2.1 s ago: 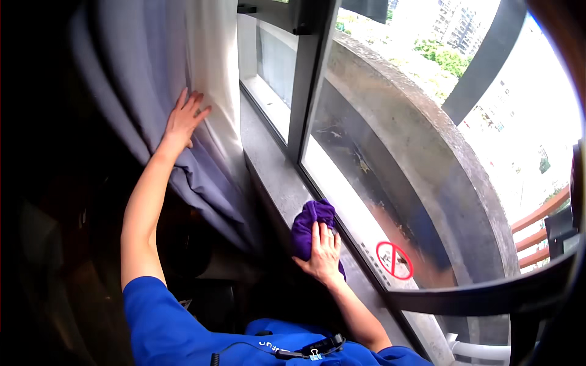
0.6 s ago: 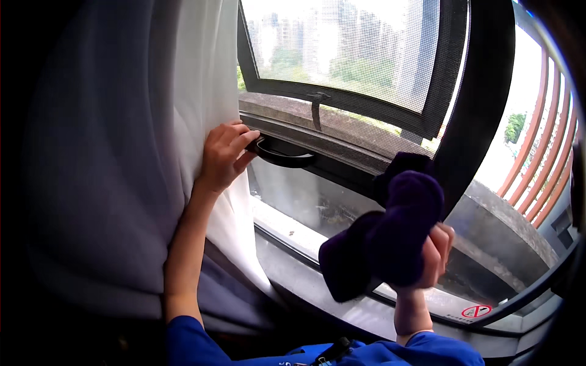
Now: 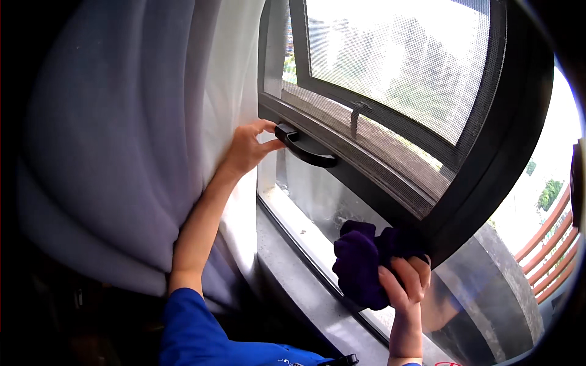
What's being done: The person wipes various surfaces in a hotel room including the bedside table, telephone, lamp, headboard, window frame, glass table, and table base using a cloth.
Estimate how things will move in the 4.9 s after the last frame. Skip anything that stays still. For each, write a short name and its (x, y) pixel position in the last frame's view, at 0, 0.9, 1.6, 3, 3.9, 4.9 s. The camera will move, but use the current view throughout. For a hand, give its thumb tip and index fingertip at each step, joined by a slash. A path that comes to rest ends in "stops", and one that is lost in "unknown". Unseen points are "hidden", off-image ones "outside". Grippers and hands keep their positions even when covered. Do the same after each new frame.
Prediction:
purple cloth: (368, 264) (370, 192) (328, 87) outside hidden hidden
black-framed mesh window screen: (375, 91) (390, 10) (376, 14) hidden hidden hidden
left hand: (286, 143)/(281, 130) (305, 1)/outside (318, 29)/(311, 17) (397, 307)/(393, 299) unknown
right hand: (379, 273)/(377, 271) (367, 211)/(391, 176) (334, 84)/(325, 73) outside unknown

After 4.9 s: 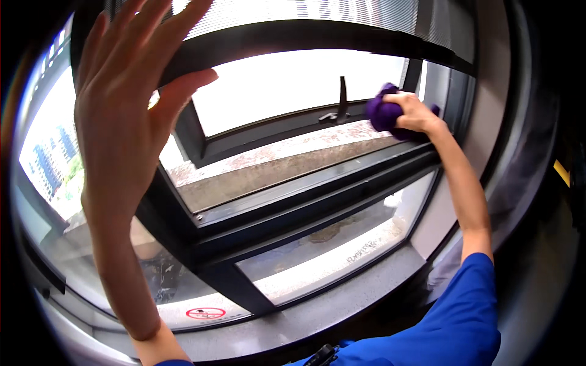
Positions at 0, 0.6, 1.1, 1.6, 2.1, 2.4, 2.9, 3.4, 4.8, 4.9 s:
purple cloth: (392, 113) (314, 114) (300, 329) (276, 346) (264, 354) (263, 358) hidden hidden (540, 234) (541, 219)
black-framed mesh window screen: (311, 23) (299, 5) (237, 136) (122, 241) (122, 241) (122, 241) (122, 241) (122, 241) hidden hidden
left hand: (199, 70)/(212, 7) (226, 65)/(242, 4) (283, 276)/(246, 220) unknown
right hand: (398, 120)/(386, 102) (335, 111)/(321, 102) (331, 325)/(315, 311) (288, 349)/(275, 338) (278, 353)/(263, 347) (275, 363)/(260, 356) (292, 365)/(279, 359) (352, 330)/(344, 321) (544, 238)/(542, 231) (544, 221)/(543, 214)

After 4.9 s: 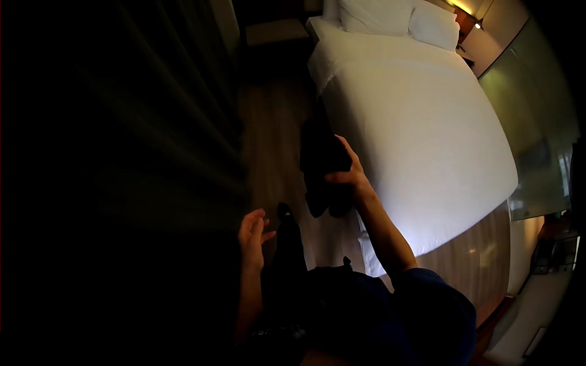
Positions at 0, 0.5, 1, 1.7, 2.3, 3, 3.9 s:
purple cloth: (324, 167) (269, 81) (279, 25) outside outside outside (283, 8)
left hand: (260, 217)/(262, 209) (258, 54)/(269, 59) (276, 15)/(273, 11) outside outside (227, 4)/outside outside
right hand: (335, 175)/(324, 139) (295, 70)/(293, 61) (281, 30)/(277, 32) outside outside outside (281, 5)/(284, 8)

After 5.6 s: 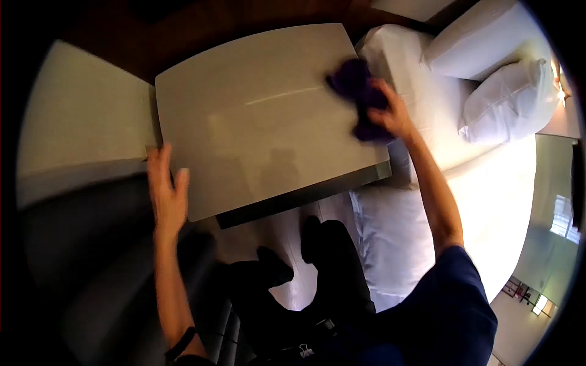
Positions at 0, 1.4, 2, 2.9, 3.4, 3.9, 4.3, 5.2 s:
purple cloth: (361, 99) hidden (245, 150) (210, 181) (189, 208) (219, 196) (204, 173) (221, 157)
right hand: (364, 112)/(364, 83) (332, 137)/(334, 123) (262, 153)/(256, 143) (333, 217)/(330, 209) (320, 211)/(316, 203) (294, 199)/(294, 190) (302, 226)/(306, 214) (305, 219)/(312, 202)

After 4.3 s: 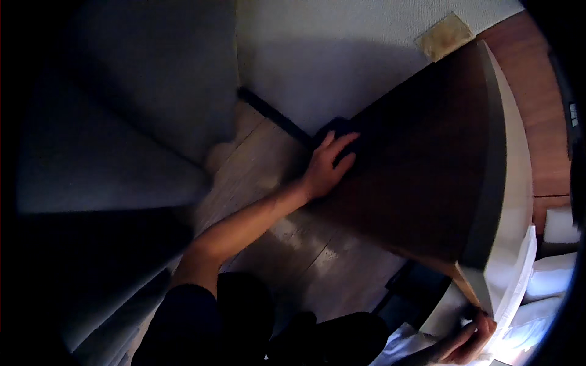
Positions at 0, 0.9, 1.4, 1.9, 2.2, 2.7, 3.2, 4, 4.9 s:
purple cloth: (335, 139) (324, 150) (228, 221) (179, 359) hidden hidden hidden hidden hidden
left hand: (352, 157)/(354, 134) (345, 152)/(347, 141) (202, 214)/(206, 201) (146, 355)/(159, 323) unknown
right hand: (475, 325)/(482, 313) (456, 320)/(477, 304) (438, 305)/(453, 288) outside outside unknown

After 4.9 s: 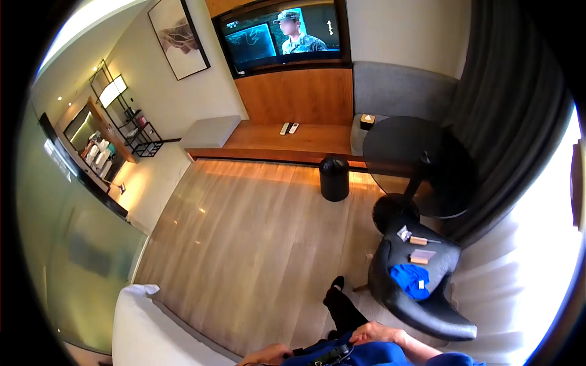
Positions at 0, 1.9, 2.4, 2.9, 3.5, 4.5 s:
purple cloth: hidden (406, 203) (405, 234) (417, 221) (369, 191) (325, 173)
left hand: (295, 359)/(292, 358) (318, 168)/(314, 160) unknown
right hand: (356, 342)/(350, 339) (398, 204)/(405, 202) (410, 237)/(412, 231) (409, 225)/(418, 224) (370, 193)/(366, 191) (326, 173)/(322, 170)

